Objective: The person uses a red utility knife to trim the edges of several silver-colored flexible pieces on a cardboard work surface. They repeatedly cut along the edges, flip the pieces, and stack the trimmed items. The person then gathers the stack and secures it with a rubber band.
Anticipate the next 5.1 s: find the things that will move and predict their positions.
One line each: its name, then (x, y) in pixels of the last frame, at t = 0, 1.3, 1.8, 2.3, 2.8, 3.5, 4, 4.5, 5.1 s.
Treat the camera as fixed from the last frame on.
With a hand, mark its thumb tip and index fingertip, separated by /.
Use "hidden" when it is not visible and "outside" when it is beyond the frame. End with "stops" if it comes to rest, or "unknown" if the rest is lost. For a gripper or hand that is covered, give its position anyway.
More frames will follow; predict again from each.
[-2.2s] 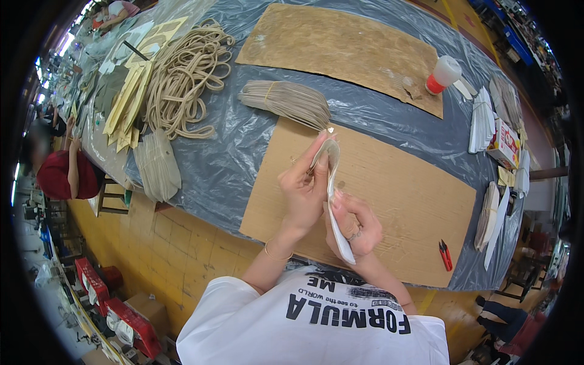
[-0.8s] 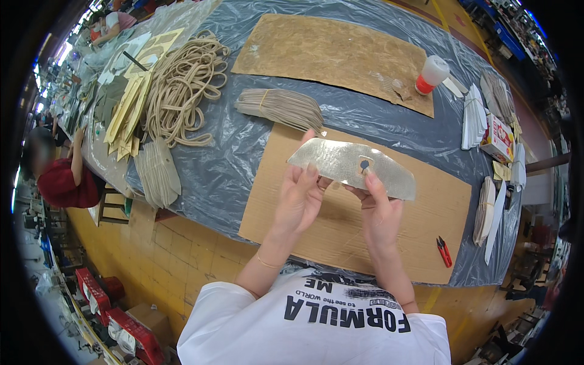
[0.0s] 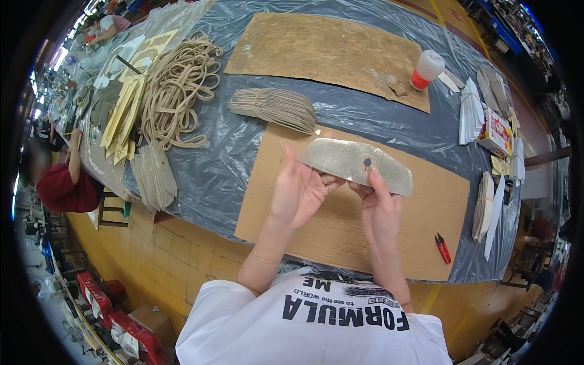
silver flexible piece with keyhole cutout: (356, 163) (328, 157) (309, 155) (227, 164) stops
thick stack of silver-grey pieces: (274, 108) (274, 108) (274, 108) (271, 107) (284, 138) (346, 168) (338, 192) (359, 193) (355, 181)
yellow rubber band: (256, 99) (256, 99) (256, 99) (256, 99) (289, 126) (345, 177) (387, 192) (390, 190) hidden
left hand: (290, 143)/(330, 136) (272, 151)/(301, 145) (264, 153)/(286, 147) (203, 167)/(170, 168) (285, 151)/(293, 139) (358, 199)/(336, 161) (326, 226)/(331, 176) (346, 219)/(342, 178) (347, 188)/(341, 169)
right hand: (373, 171)/(372, 157) (367, 165)/(360, 163) (351, 168)/(342, 169) (293, 142)/(310, 89) (306, 205)/(291, 185) (362, 202)/(364, 180) (405, 191)/(389, 207) (361, 196)/(375, 178) (414, 201)/(421, 195)

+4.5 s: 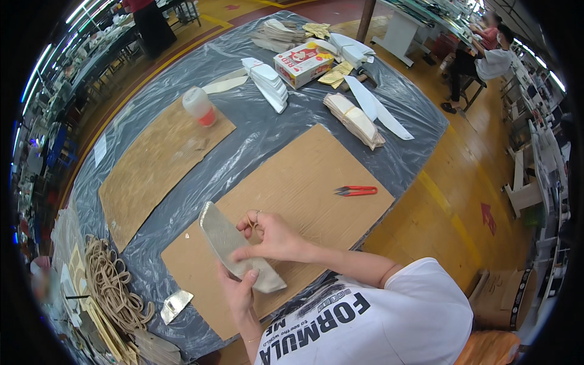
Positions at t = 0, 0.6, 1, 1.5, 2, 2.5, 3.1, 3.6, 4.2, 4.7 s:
thick stack of silver-grey pieces: (235, 249) (227, 245) (219, 248) (235, 244) (228, 265) (281, 271) (213, 266) (263, 272) (229, 244) (211, 251)
yellow rubber band: (253, 222) hidden hidden hidden (268, 218) (269, 217) (269, 217) (269, 299) (225, 255) (211, 261)
silver flexible piece with pale backing: hidden (262, 222) (234, 253) (256, 249) (226, 275) (281, 275) hidden hidden hidden hidden
left hand: (254, 270)/(229, 246) (233, 251)/(224, 240) (239, 259)/(232, 238) (246, 257)/(250, 236) (225, 286)/(241, 241) (289, 282)/(281, 258) (226, 282)/(218, 240) (304, 268)/(280, 243) (251, 257)/(230, 232) (238, 247)/(216, 236)
right hand: (238, 250)/(240, 225) (267, 213)/(265, 204) (238, 249)/(226, 239) (255, 250)/(249, 234) (281, 204)/(265, 191) (296, 266)/(247, 213) (272, 225)/(240, 199) (319, 287)/(282, 279) (249, 243)/(237, 214) (247, 239)/(227, 215)

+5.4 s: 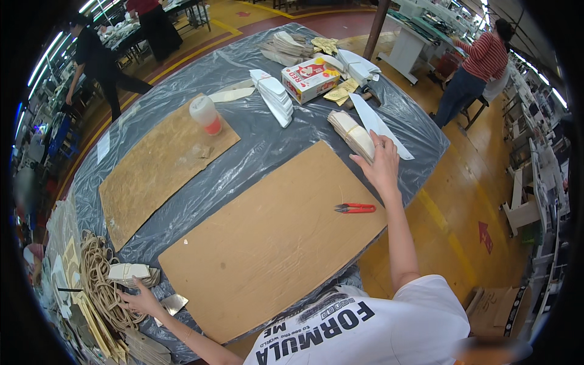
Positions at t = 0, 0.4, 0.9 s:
banded bundle of beige-silver pieces: (353, 136) (362, 129) (271, 218)
left hand: (131, 277)/(115, 291) (201, 263)/(196, 253) (267, 232)/(267, 211)
right hand: (357, 155)/(374, 133) (377, 137)/(369, 134) (306, 213)/(283, 216)

